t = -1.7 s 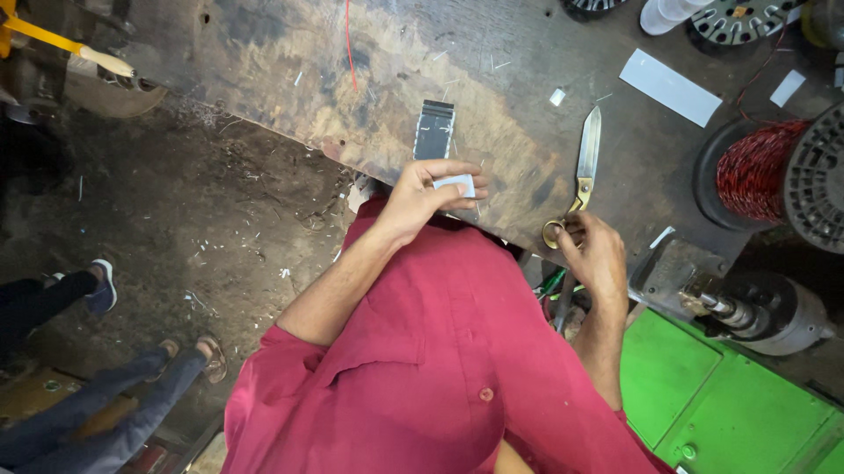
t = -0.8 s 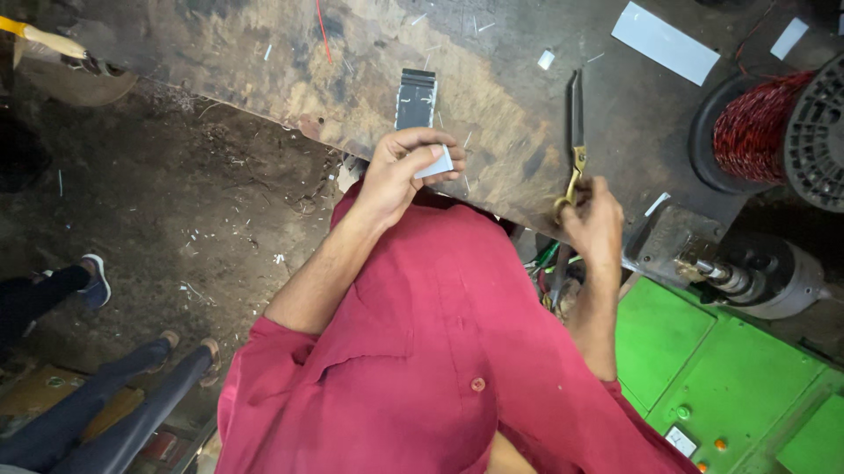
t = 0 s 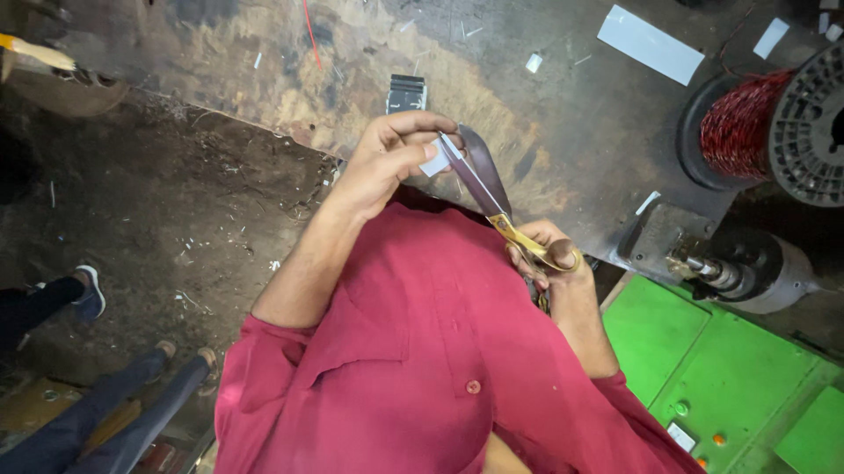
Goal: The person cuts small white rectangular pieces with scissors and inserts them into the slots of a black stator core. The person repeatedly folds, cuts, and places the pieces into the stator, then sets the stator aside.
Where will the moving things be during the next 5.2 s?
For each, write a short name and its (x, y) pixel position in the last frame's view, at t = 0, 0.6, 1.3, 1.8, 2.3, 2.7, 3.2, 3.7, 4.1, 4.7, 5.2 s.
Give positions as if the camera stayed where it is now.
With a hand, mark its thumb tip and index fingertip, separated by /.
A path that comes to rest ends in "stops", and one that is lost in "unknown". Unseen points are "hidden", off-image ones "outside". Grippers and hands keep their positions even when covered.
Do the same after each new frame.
gold-handled scissors: (498, 219) (490, 225) (489, 225) (484, 224) (510, 193) (567, 127) stops
small white insulation paper piece: (437, 157) (437, 170) (443, 161) (440, 162) (433, 157) (463, 183) (484, 167) (475, 171) (476, 169) (488, 156) (499, 137)
left hand: (433, 150)/(449, 128) (450, 165)/(450, 152) (449, 167)/(451, 150) (448, 169)/(453, 154) (443, 148)/(447, 140) (461, 181)/(464, 178) (467, 179)/(468, 163) (457, 175)/(458, 154) (459, 171)/(457, 166) (473, 161)/(471, 152) (423, 121)/(403, 69)
right hand: (571, 254)/(510, 263) (554, 251)/(505, 253) (521, 268)/(501, 268) (517, 278)/(510, 264) (524, 234)/(524, 230) (546, 182)/(556, 166) (502, 167)/(503, 160) (487, 184)/(493, 171) (481, 181)/(487, 171) (491, 168)/(499, 164) (505, 150)/(511, 148)

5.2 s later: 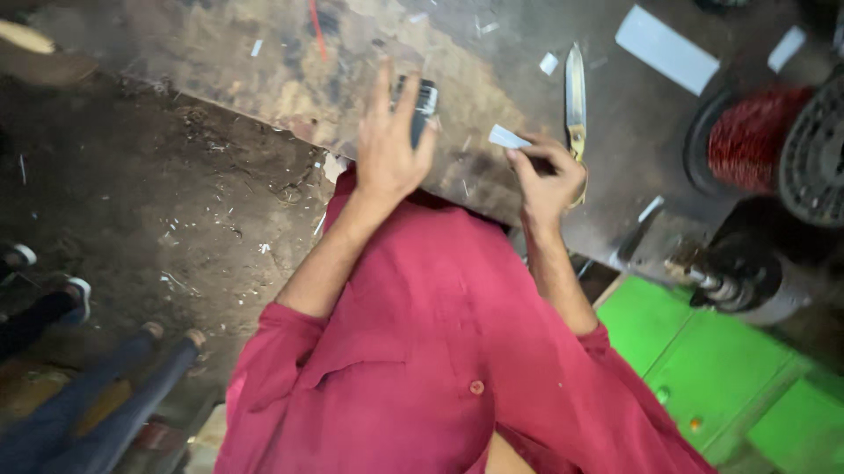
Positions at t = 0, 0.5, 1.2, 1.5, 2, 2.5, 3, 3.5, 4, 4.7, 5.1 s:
small white insulation paper piece: (508, 138) (444, 125) (429, 104) (427, 108) (427, 115) (427, 120) hidden hidden hidden hidden hidden
black stator core: (418, 108) (403, 111) (398, 102) (395, 97) (393, 103) (396, 108) (420, 109) (410, 109) (389, 103) (398, 107) (406, 109)
left hand: (431, 120)/(413, 65) (391, 100)/(383, 50) unknown
right hand: (512, 152)/(519, 150) (448, 128)/(455, 125) (428, 90)/(438, 96) (424, 109)/(431, 107) (437, 125)/(433, 114) (429, 112)/(438, 89) (457, 129)/(467, 102) (460, 148)/(482, 112) (474, 146)/(493, 123) (469, 157)/(494, 135) (464, 166)/(490, 136)

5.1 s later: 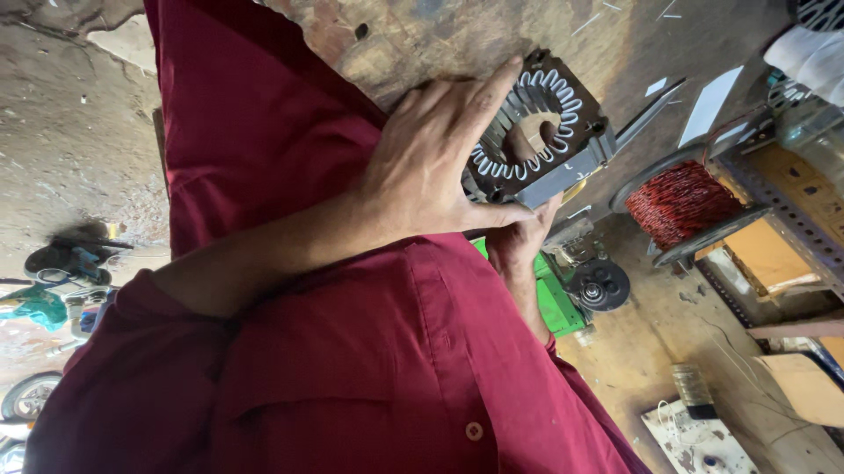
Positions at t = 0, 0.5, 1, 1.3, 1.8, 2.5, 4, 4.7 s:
black stator core: (538, 130) (535, 130) (534, 136) (525, 146) (525, 146) (525, 146) (520, 131) (621, 287)
left hand: (521, 219)/(509, 58) (520, 211)/(509, 57) (517, 216)/(498, 68) (505, 230)/(476, 93) (490, 228)/(482, 126) (428, 203)/(407, 89) (437, 159)/(444, 51) (545, 280)/(596, 243)
right hand: (516, 181)/(541, 131) (513, 194)/(548, 141) (503, 200)/(532, 146) (486, 205)/(512, 163) (481, 208)/(509, 172) (422, 160)/(461, 126) (459, 110)/(486, 87) (557, 218)/(562, 202)

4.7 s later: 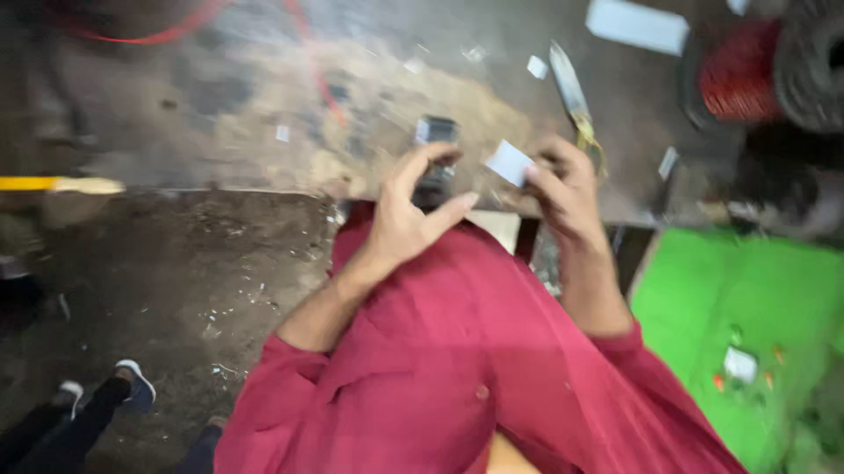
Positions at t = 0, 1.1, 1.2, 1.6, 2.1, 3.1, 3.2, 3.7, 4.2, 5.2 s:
small white insulation paper piece: (509, 162) (482, 181) (482, 185) (478, 198) (487, 205) (514, 251) (510, 251) (503, 246) (497, 244) (485, 239)
left hand: (462, 195)/(448, 152) (480, 191)/(473, 183) (478, 195)/(469, 185) (476, 200)/(475, 193) (482, 213)/(484, 202) (505, 267)/(510, 254) (502, 269)/(506, 254) (497, 256)/(499, 243) (500, 240)/(503, 227) (481, 238)/(485, 230)
right hand: (525, 170)/(524, 160) (489, 202)/(506, 166) (490, 197)/(504, 169) (497, 196)/(492, 177) (496, 205)/(494, 199) (515, 254)/(521, 251) (514, 255)/(517, 251) (508, 245)/(510, 240) (511, 235)/(507, 227) (497, 237)/(497, 229)

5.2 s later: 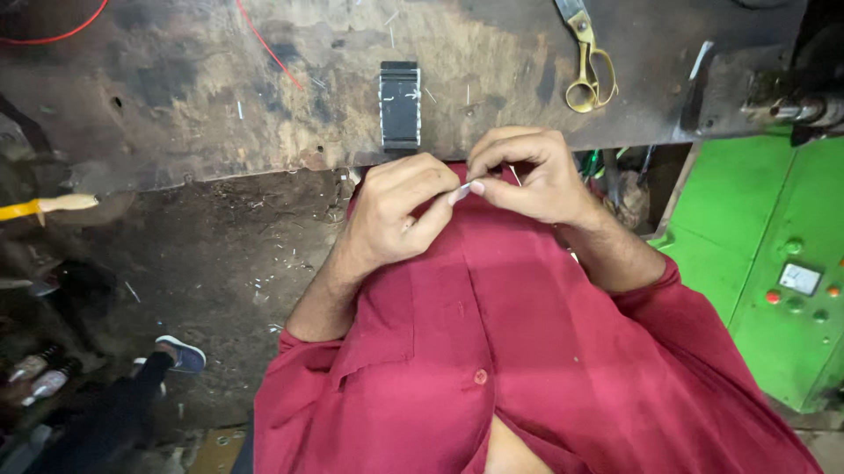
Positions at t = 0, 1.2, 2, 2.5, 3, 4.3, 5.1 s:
gold-handled scissors: (582, 29) (582, 29) (582, 29) (581, 27) (583, 13) (510, 178) (498, 176)
small white insulation paper piece: (460, 192) (461, 154) (471, 175) (421, 147) (398, 113) (398, 102) (400, 118)
left hand: (453, 193)/(454, 185) (443, 156)/(440, 153) (469, 178)/(460, 177) (427, 135)/(420, 125) (395, 102)/(404, 81) (384, 93)/(398, 63) (423, 117)/(420, 94)
right hand: (478, 186)/(477, 177) (479, 153)/(489, 147) (475, 179)/(482, 170) (578, 90)/(592, 65) (591, 69)/(601, 42) (596, 183)/(539, 184) (580, 194)/(526, 207)

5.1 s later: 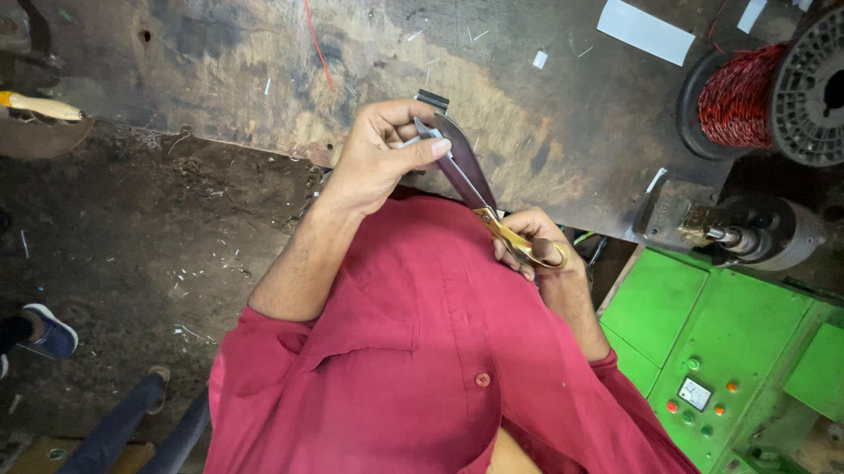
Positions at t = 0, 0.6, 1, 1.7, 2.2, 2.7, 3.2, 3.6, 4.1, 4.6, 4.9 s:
gold-handled scissors: (487, 217) (483, 215) (482, 216) (484, 219) (481, 220) (554, 169) (573, 144) stops
small white insulation paper piece: (422, 140) (417, 138) (417, 138) (413, 143) (412, 144) (428, 143) (454, 165) (483, 189) (501, 186) (523, 183) (541, 180)
left hand: (442, 145)/(445, 126) (442, 143)/(441, 122) (443, 143)/(442, 126) (446, 147)/(447, 134) (446, 148)/(447, 133) (429, 130)/(434, 124) (483, 183)/(491, 175) (418, 199)/(405, 125) (396, 178)/(397, 150) (405, 170)/(407, 146) (418, 164)/(421, 129)
right hand: (554, 249)/(500, 255) (549, 246)/(497, 251) (517, 247)/(494, 244) (510, 262)/(506, 245) (506, 257)/(504, 243) (538, 188)/(545, 192) (504, 198)/(494, 148) (475, 182)/(493, 167) (737, 463)/outside (702, 413)/(673, 417) (554, 225)/(554, 204)

